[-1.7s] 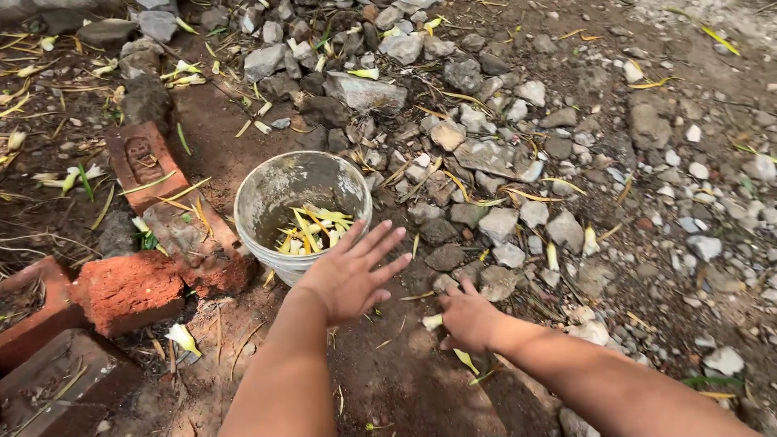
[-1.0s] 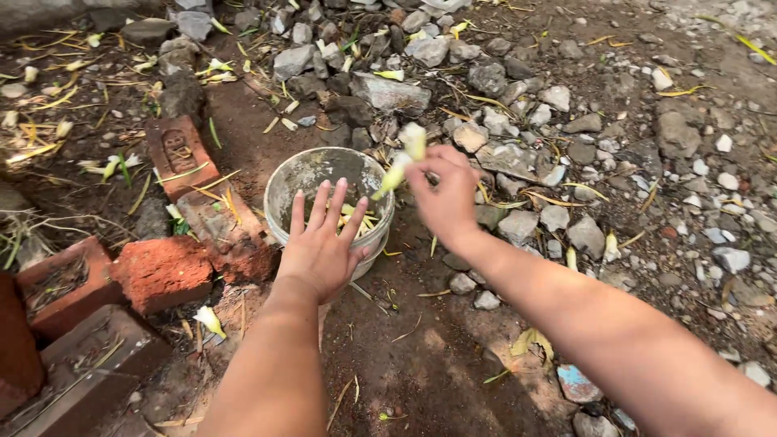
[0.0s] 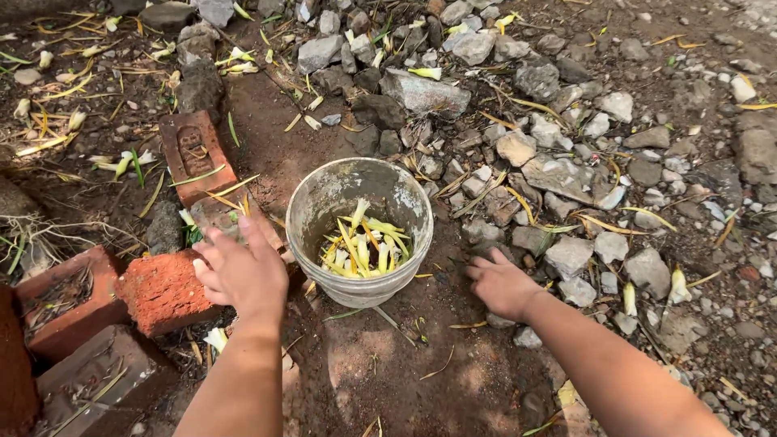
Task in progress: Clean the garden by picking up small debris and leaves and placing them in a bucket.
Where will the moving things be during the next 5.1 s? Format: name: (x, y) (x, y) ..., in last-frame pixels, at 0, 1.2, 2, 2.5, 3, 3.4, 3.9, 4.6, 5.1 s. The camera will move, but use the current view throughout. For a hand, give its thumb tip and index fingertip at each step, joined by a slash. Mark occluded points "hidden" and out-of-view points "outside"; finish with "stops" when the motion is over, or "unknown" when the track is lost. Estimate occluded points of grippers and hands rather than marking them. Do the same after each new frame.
dirty white plastic bucket: (359, 231) (359, 231) (356, 229) (425, 222) stops
pale yellow fallen flower: (679, 286) (679, 286) (679, 286) (676, 272) (674, 262) hidden hidden hidden hidden
slender pale yellow flower: (630, 299) (630, 299) (630, 299) (630, 299) (630, 299) (640, 274) (586, 202) (580, 202) (571, 184)
left hand: (248, 222)/(208, 228) (276, 226)/(236, 214) (312, 252)/(314, 253) (425, 228)/(398, 182) (481, 240)/(478, 184) (489, 239)/(478, 178) (494, 245)/(470, 177) (509, 254)/(488, 183) (507, 262)/(488, 190)
right hand: (492, 296)/(483, 295) (472, 308)/(459, 283) (448, 252)/(416, 215) (612, 280)/(583, 226) (646, 291)/(648, 271) (604, 286)/(617, 285) (564, 218)/(569, 203) (569, 220)/(568, 215) (528, 239)/(526, 240)

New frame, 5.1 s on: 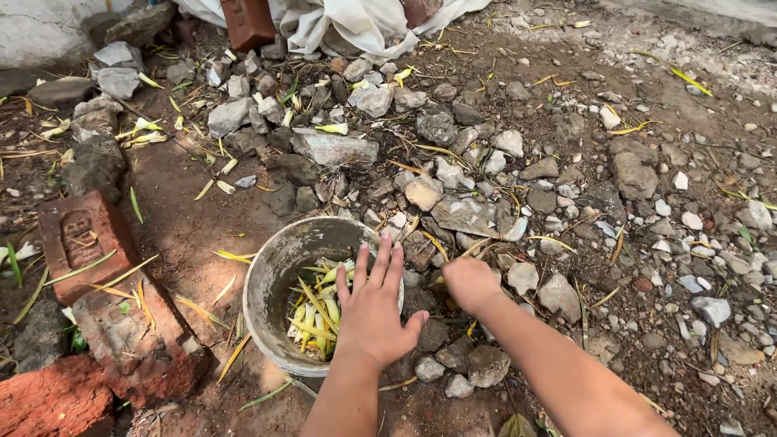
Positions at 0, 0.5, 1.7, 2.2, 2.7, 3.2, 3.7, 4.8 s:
dirty white plastic bucket: (316, 295) (316, 295) (352, 291) (342, 361) (335, 354) outside outside outside
slender pale yellow flower: (465, 234) (432, 215) hidden hidden hidden hidden hidden hidden
left hand: (420, 319)/(395, 246) (419, 326)/(390, 256) (329, 332)/(268, 272) (277, 350)/(231, 296) (242, 347)/(239, 348) outside outside outside
right hand: (458, 282)/(457, 283) (431, 221)/(430, 209) (399, 244)/(396, 225) (365, 286)/(351, 274) (338, 279)/(325, 267) (249, 361)/(229, 357) outside outside

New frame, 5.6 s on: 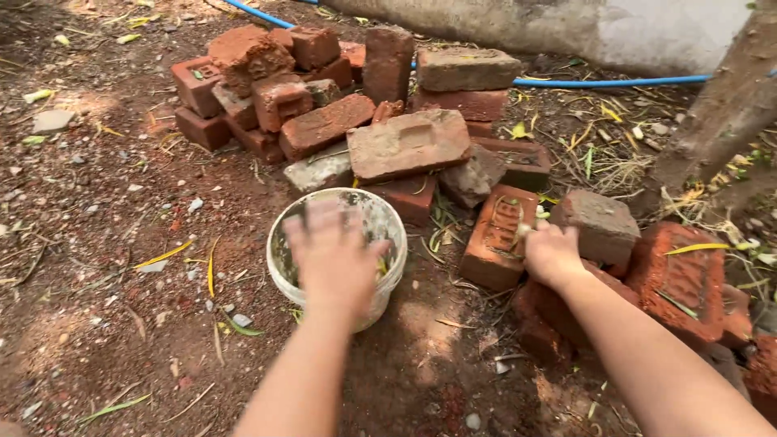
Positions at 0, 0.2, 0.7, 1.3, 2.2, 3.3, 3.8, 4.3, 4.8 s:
dirty white plastic bucket: (338, 257) (338, 257) (338, 257) (338, 257) (321, 274) (313, 224) (285, 212) stops
white fallen flower: (524, 231) (498, 233) (491, 237) (334, 249) hidden hidden hidden hidden hidden
left hand: (380, 241)/(355, 204) (295, 259)/(262, 230) (255, 269)/(223, 249) (295, 271)/(267, 240) (304, 246)/(305, 195) (253, 218)/(245, 173) (372, 210)/(345, 163) (365, 228)/(338, 162) (365, 226)/(341, 162)
right hand: (532, 260)/(532, 247) (510, 254)/(501, 242) (508, 251)/(505, 246) (354, 260)/(345, 243) (374, 328)/(377, 313) (426, 249)/(436, 208) (406, 258)/(427, 205) (411, 245)/(432, 198) (433, 211)/(432, 198)

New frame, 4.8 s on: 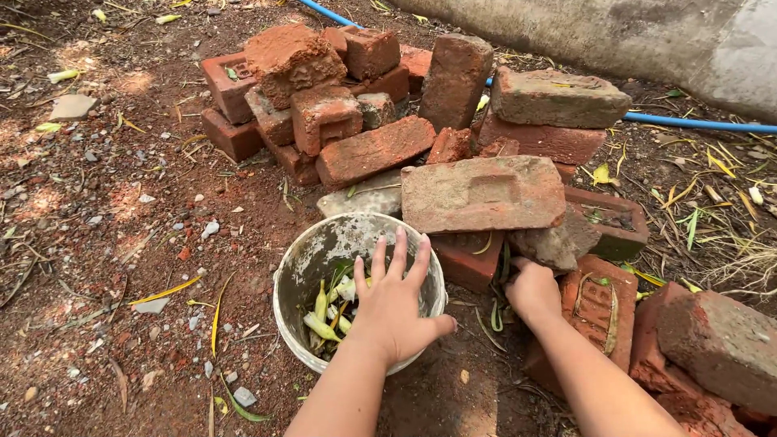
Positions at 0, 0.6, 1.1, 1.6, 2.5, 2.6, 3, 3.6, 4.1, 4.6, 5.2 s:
narrow dry brown leaf: (505, 265) (473, 249) (437, 231) hidden hidden hidden hidden hidden hidden hidden hidden
small curved green leaf: (495, 316) (495, 316) (495, 316) (495, 316) (481, 312) (485, 308) (502, 292) (382, 287) hidden hidden hidden
thin dry leaf: (488, 330) (488, 330) (488, 330) (488, 330) (488, 330) (488, 330) (488, 330) (488, 330) (488, 330) (475, 313) (446, 224)
left hand: (451, 329)/(424, 236) (464, 313)/(423, 242) (353, 297)/(331, 255) (310, 308)/(301, 256) (377, 296)/(361, 247) (377, 296)/(360, 247) (374, 291)/(359, 246) (363, 299)/(352, 249) (365, 313)/(355, 265) (366, 311)/(356, 263) (366, 306)/(359, 258)
right hand: (514, 284)/(511, 266) (508, 294)/(504, 295) (441, 237)/(437, 228) (384, 333)/(354, 341) (480, 310)/(496, 302) (493, 303)/(499, 300) (508, 280)/(509, 279) (389, 280)/(388, 271) (479, 257)/(475, 252) (491, 314)/(490, 315) (455, 237)/(458, 229)

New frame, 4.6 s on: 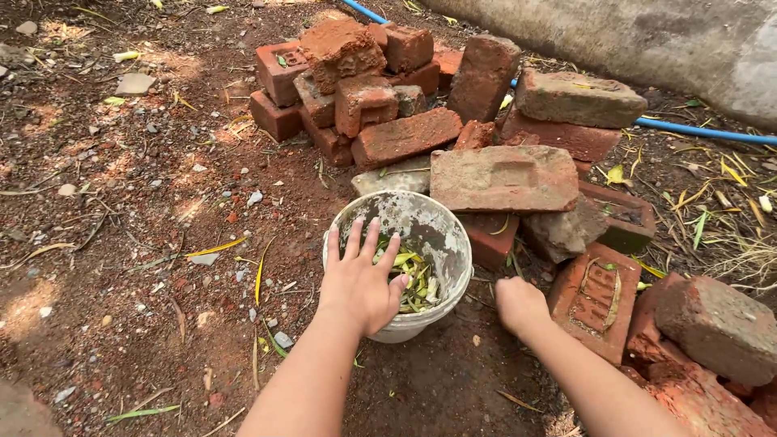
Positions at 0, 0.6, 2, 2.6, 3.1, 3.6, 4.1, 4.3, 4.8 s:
dirty white plastic bucket: (401, 265) (401, 265) (401, 265) (401, 265) (401, 265) (314, 269) outside stops
thin dry leaf: (494, 294) (478, 203) hidden hidden hidden hidden hidden hidden hidden
narrow olive leaf: (516, 265) hidden hidden hidden (503, 249) hidden hidden hidden hidden
left hand: (403, 274)/(394, 234) (403, 270)/(397, 230) (382, 243)/(348, 202) (380, 240)/(350, 200) (363, 250)/(333, 204) (273, 283)/(233, 280) outside (38, 300)/(17, 246) (58, 271)/(69, 217)
right hand: (508, 298)/(507, 299) (483, 219)/(486, 212) (523, 264)/(522, 261) (519, 265)/(524, 259) (510, 216)/(514, 209) (325, 276)/(326, 264) (145, 332)/(133, 310) (129, 322)/(126, 296) (219, 268)/(217, 242)

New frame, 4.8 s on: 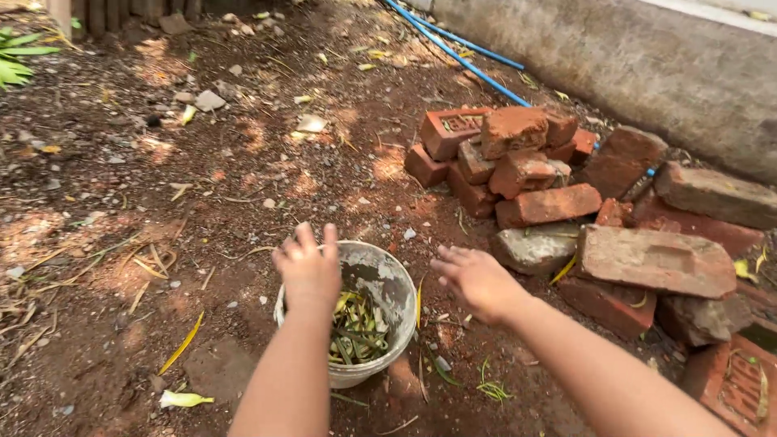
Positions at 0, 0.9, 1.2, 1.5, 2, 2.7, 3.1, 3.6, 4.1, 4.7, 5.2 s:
dirty white plastic bucket: (350, 312) (280, 277) (273, 248) (277, 240) (286, 240) (322, 243) (416, 239) stops
long yellow leaf: (367, 268) (367, 268) (367, 268) (360, 275) (363, 203) (412, 258) stops
long curved green leaf: (444, 374) (444, 374) (444, 374) (444, 374) (444, 374) (444, 374) (444, 374) (444, 374) (424, 309) (396, 223) hidden
green grass blade: (348, 399) (348, 399) (348, 399) (348, 399) (348, 399) (348, 399) (348, 399) (348, 399) (348, 399) outside outside
left hand: (321, 263)/(330, 222) (229, 305)/(187, 271) (235, 287)/(191, 255) (239, 269)/(199, 242) (246, 278)/(208, 244) (291, 275)/(242, 240) (394, 258)/(350, 232) (334, 357)/(320, 317) (313, 393)/(312, 386) (312, 381)/(312, 380) (323, 398)/(319, 392)
right hand: (444, 282)/(434, 261) (424, 304)/(424, 304) (411, 290)/(404, 288) (386, 292)/(371, 279) (381, 233)/(372, 214) (395, 231)/(386, 213) (466, 311)/(450, 275) (424, 350)/(409, 335) (404, 340)/(402, 339) (415, 223)/(410, 201) (402, 229)/(412, 229)

